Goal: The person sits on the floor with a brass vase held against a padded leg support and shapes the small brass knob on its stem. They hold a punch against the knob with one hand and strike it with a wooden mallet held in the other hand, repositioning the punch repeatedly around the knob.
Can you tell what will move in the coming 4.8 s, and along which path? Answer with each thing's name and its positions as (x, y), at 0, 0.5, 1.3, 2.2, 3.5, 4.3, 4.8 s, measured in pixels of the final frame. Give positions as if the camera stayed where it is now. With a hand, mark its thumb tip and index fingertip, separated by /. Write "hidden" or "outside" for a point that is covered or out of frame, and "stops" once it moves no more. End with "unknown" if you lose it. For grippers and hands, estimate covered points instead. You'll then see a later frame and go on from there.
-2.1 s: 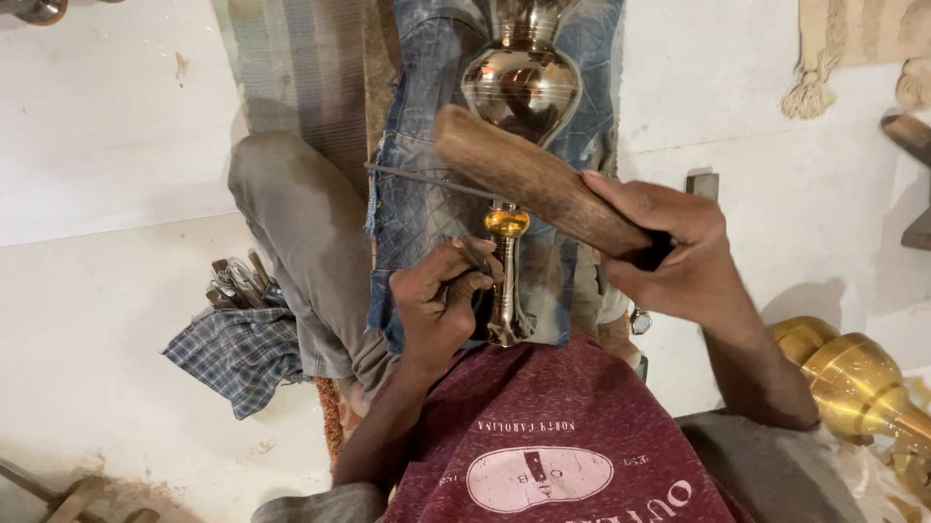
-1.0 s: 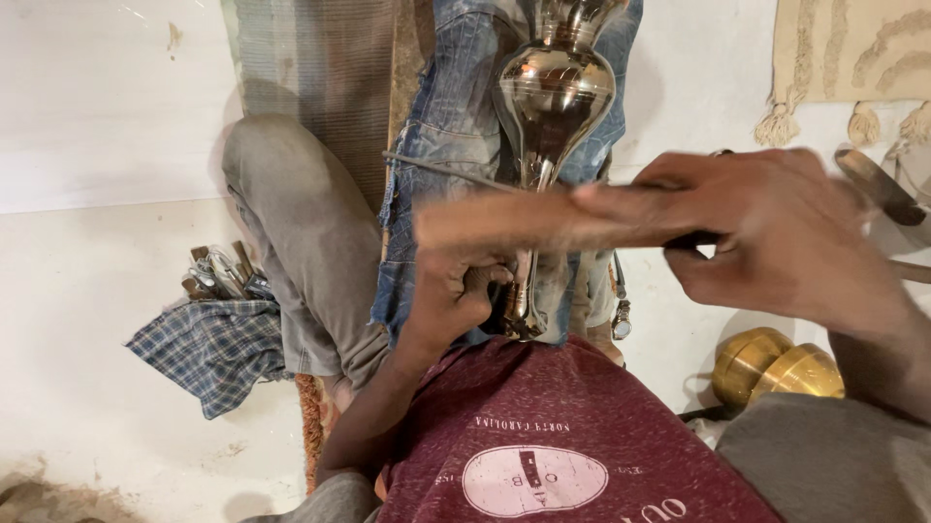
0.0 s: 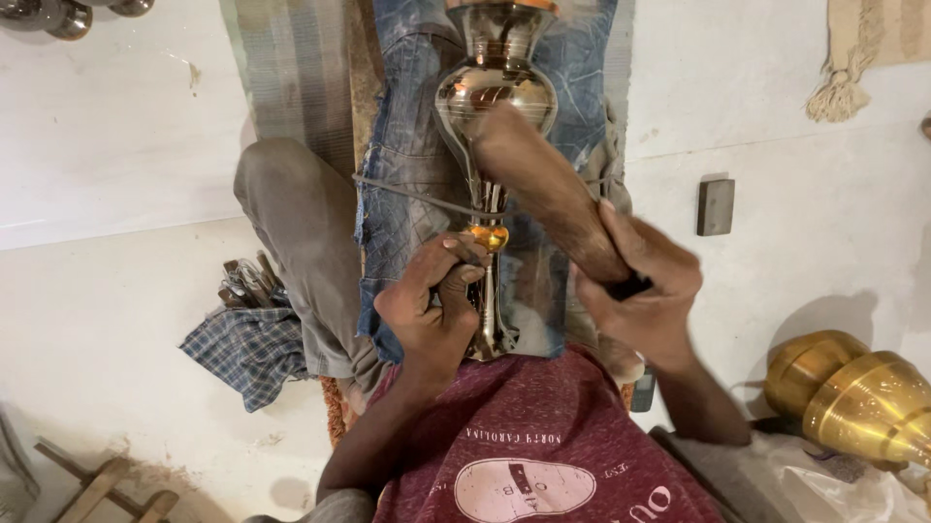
wooden mallet stick: (560, 200) (604, 207) (613, 244) (611, 302) (619, 175) (572, 207) (589, 202)
small metal punch: (470, 253) (467, 255) (518, 247) (475, 242) (480, 258) (463, 267) (474, 264)
left hand: (454, 255)/(463, 241) (448, 263)/(462, 248) (481, 299)/(523, 236) (461, 237)/(484, 231) (463, 264)/(469, 255) (444, 283)/(458, 257) (461, 303)/(468, 246)
right hand: (581, 272)/(605, 211) (657, 235)/(566, 193) (645, 314)/(642, 247) (606, 354)/(637, 299) (687, 219)/(550, 159) (636, 240)/(550, 168) (656, 254)/(641, 186)

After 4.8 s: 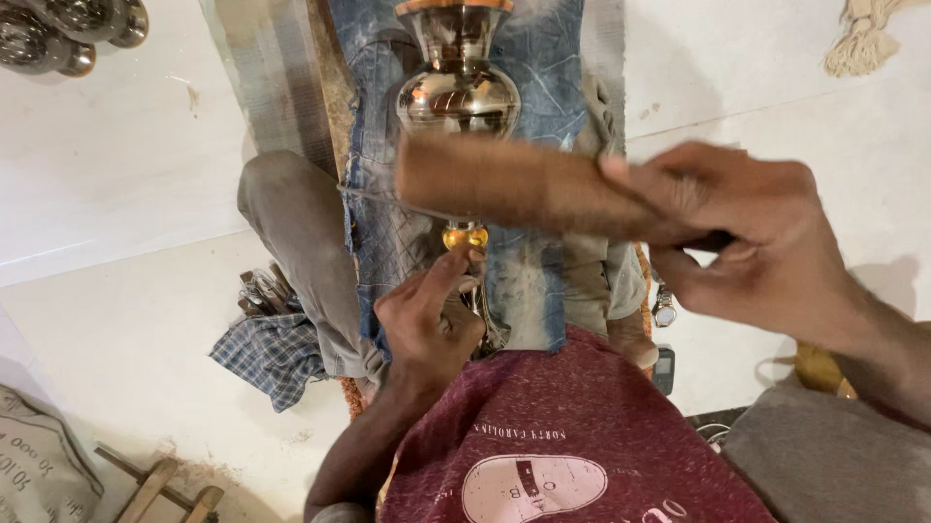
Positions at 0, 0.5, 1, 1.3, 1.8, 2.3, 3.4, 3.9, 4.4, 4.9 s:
wooden mallet stick: (575, 193) (623, 270) (618, 353) (634, 290) (507, 188) (593, 177) (520, 203) (591, 237) (586, 252) (621, 259)
small metal punch: (471, 261) (519, 265) (542, 307) (432, 242) (465, 248) (474, 257) (464, 274) (482, 272) (500, 270) (475, 251)
left hand: (462, 300)/(464, 244) (480, 310)/(514, 251) (489, 289)/(542, 294) (451, 245)/(447, 225) (461, 262)/(471, 236) (466, 263)/(470, 254) (449, 276)/(452, 265) (468, 304)/(475, 271) (490, 318)/(507, 266) (463, 280)/(479, 245)
right hand: (650, 241)/(622, 175) (640, 324)/(629, 274) (618, 362)/(644, 332) (615, 331)/(652, 284) (592, 231)/(541, 179) (651, 211)/(520, 164) (619, 238)/(542, 172) (640, 247)/(586, 231) (651, 298)/(621, 242) (610, 320)/(626, 253)

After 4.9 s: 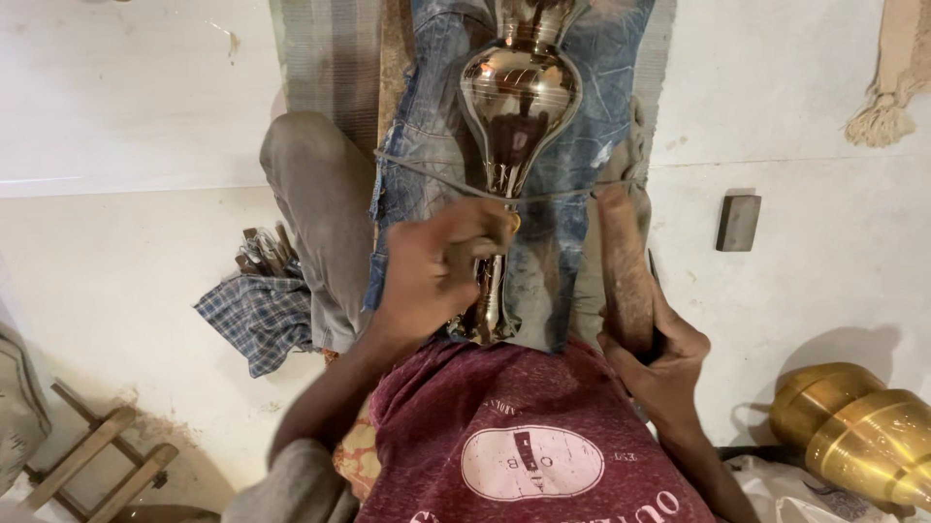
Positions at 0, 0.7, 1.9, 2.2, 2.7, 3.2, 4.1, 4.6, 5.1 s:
wooden mallet stick: (627, 279) (570, 174) (632, 236) (641, 225) (564, 238) (507, 364) (479, 398) (610, 227) (631, 201)
small metal punch: (495, 241) (488, 250) (526, 262) (509, 262) (468, 272) (455, 234) (451, 215) (501, 231) (505, 232)
left hand: (476, 269)/(501, 235) (469, 271)/(488, 241) (501, 309)/(515, 255) (478, 310)/(507, 243) (472, 263)/(480, 234) (480, 251)/(467, 224) (467, 233)/(462, 207) (475, 248)/(497, 209) (479, 269)/(502, 205)
right hand: (606, 337)/(634, 273) (652, 251)/(612, 181) (697, 295)/(647, 235) (669, 299)/(674, 222) (631, 276)/(595, 221) (518, 360)/(540, 312) (506, 364)/(502, 337) (607, 288)/(636, 224) (708, 251)/(669, 195)

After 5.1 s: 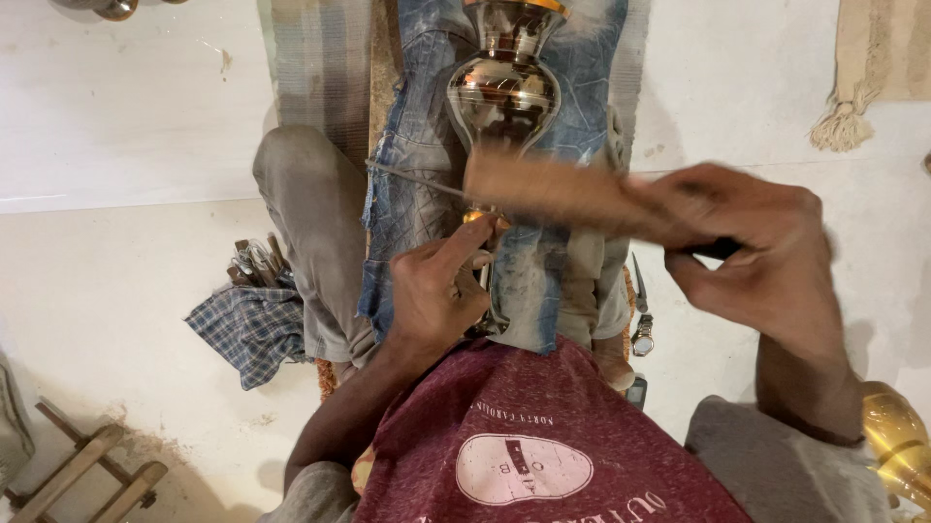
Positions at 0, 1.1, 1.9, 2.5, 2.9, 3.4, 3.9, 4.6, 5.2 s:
wooden mallet stick: (611, 203) (655, 294) (673, 214) (589, 184) (570, 173) (621, 266) (640, 342) (609, 248) (641, 219)
small metal punch: (493, 235) (542, 269) (512, 245) (481, 242) (481, 253) (490, 274) (537, 293) (504, 242) (492, 248)
left hand: (469, 273)/(490, 209) (482, 289)/(537, 260) (473, 275)/(512, 221) (463, 260)/(478, 243) (459, 263)/(473, 240) (481, 297)/(503, 239) (492, 290)/(543, 288) (486, 251)/(509, 239) (485, 269)/(507, 238)
right hand: (685, 249)/(646, 196) (644, 333)/(676, 292) (660, 291)/(695, 242) (679, 254)/(620, 160) (667, 250)/(607, 148) (675, 309)/(659, 261) (637, 364)/(666, 330) (603, 312)/(631, 253) (686, 256)/(619, 187)

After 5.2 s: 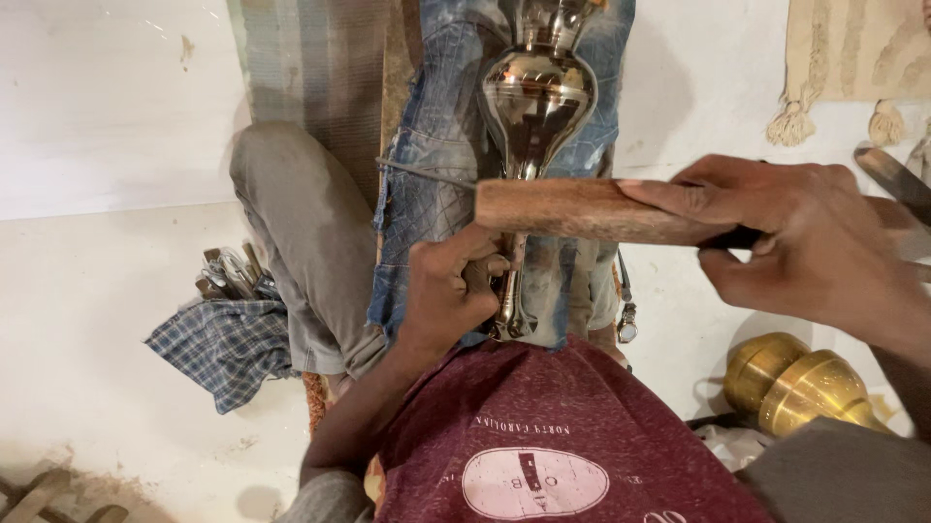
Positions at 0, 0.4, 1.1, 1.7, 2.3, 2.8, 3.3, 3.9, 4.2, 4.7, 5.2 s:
wooden mallet stick: (647, 214) (648, 201) (649, 217) (692, 281) (738, 190) (657, 207) (570, 140) (610, 261) (689, 272) (626, 180) (648, 162)
small metal punch: (498, 247) (491, 251) (494, 255) (537, 279) (520, 252) (504, 247) (461, 238) (532, 243) (536, 254) (514, 226) (510, 223)
left hand: (490, 269)/(513, 237) (482, 262)/(494, 250) (476, 270)/(495, 256) (502, 284)/(535, 271) (499, 255)/(523, 249) (488, 263)/(511, 247) (477, 247)/(470, 231) (497, 254)/(540, 233) (502, 254)/(546, 241) (488, 241)/(511, 215) (494, 257)/(510, 216)
right hand: (688, 248)/(629, 183) (682, 229)/(608, 174) (703, 249)/(632, 201) (678, 327)/(732, 271) (693, 285)/(702, 238) (689, 246)/(624, 183) (646, 218)/(608, 127) (595, 317)/(624, 256) (658, 312)/(681, 269) (698, 237)/(649, 165) (680, 201)/(603, 147)

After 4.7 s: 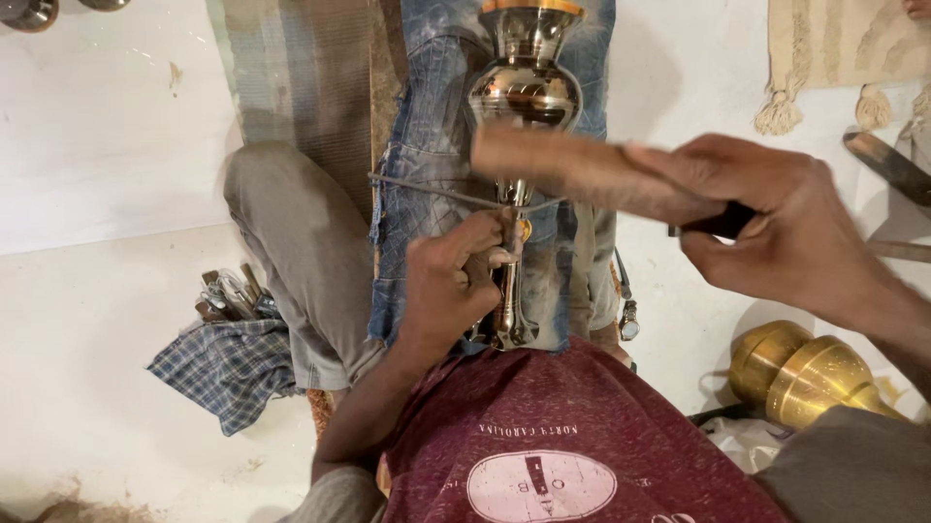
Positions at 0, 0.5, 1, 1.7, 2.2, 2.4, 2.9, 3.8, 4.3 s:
wooden mallet stick: (618, 180) (639, 161) (566, 143) (669, 264) (636, 349) (680, 354) (666, 241) (604, 137) (622, 268)
small metal punch: (509, 232) (505, 229) (507, 239) (542, 256) (547, 298) (537, 295) (511, 247) (511, 241) (532, 264)
left hand: (485, 248)/(505, 222) (491, 264)/(505, 223) (485, 253)/(510, 231) (507, 269)/(551, 244) (520, 271)/(562, 293) (505, 263)/(551, 290) (481, 249)/(517, 233) (485, 253)/(516, 225) (495, 275)/(542, 251)
right hand: (693, 233)/(640, 165) (673, 198)/(593, 149) (634, 216)/(591, 137) (648, 328)/(674, 274) (634, 377)/(650, 356) (649, 351)/(670, 346) (708, 289)/(711, 212) (631, 227)/(628, 139) (655, 325)/(664, 266)

